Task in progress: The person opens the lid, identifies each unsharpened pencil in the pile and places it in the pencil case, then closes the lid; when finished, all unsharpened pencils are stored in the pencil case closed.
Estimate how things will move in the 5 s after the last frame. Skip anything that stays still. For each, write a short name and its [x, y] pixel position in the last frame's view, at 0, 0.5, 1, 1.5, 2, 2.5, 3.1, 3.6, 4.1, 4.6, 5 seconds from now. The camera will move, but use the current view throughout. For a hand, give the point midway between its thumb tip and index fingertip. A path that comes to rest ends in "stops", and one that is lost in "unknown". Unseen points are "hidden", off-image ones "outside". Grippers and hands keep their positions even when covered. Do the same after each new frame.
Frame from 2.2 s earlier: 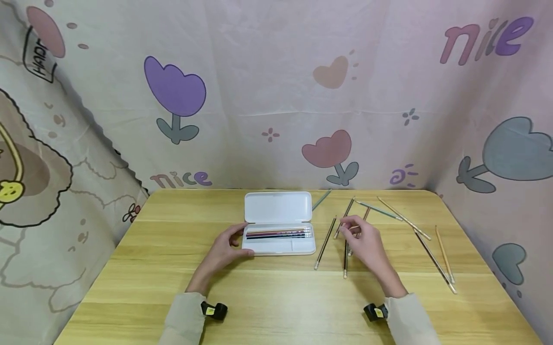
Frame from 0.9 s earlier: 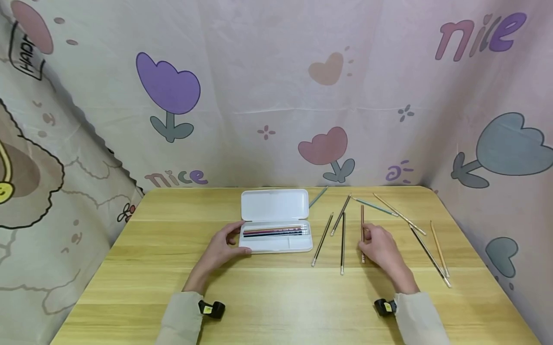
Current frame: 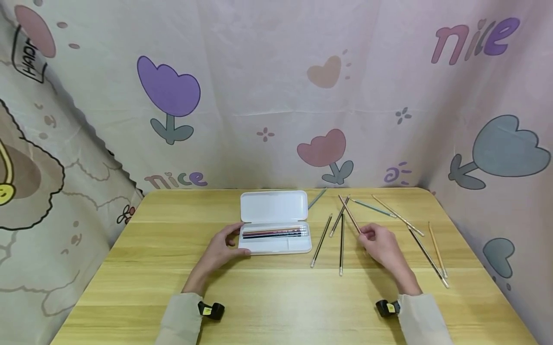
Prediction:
red pencil: [356, 225] [334, 224] [322, 225] [307, 222] [287, 223] [278, 226] [274, 225] stops
black and yellow striped pencil: [341, 244] [341, 244] [341, 244] [341, 244] [341, 244] [341, 244] [341, 244] [341, 244] [341, 244] [343, 244] [353, 245]
right hand: [358, 236] [345, 231] [333, 226] [322, 221] [307, 222] [303, 223] [297, 223] [302, 223] [330, 233] [339, 247] [350, 249]

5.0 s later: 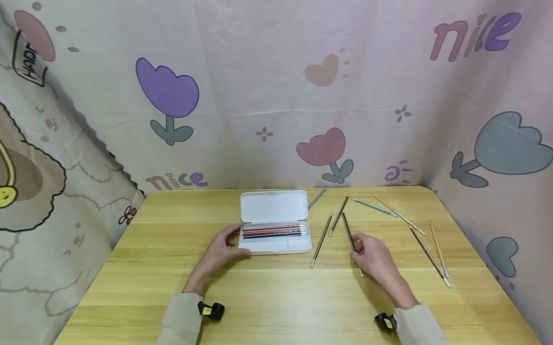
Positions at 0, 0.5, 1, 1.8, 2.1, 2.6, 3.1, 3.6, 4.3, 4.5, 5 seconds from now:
black and yellow striped pencil: [353, 244] [354, 238] [339, 234] [302, 229] [286, 228] [276, 229] stops
right hand: [350, 248] [353, 247] [343, 241] [315, 232] [301, 229] [291, 229] [286, 231] [297, 209] [302, 196] [302, 196] [303, 201]

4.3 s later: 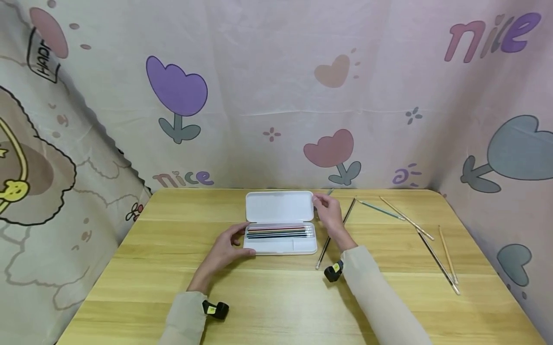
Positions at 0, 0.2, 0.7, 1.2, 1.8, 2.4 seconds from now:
right hand: [309, 197] [308, 197] [309, 202] [309, 216] [309, 229] [308, 235]

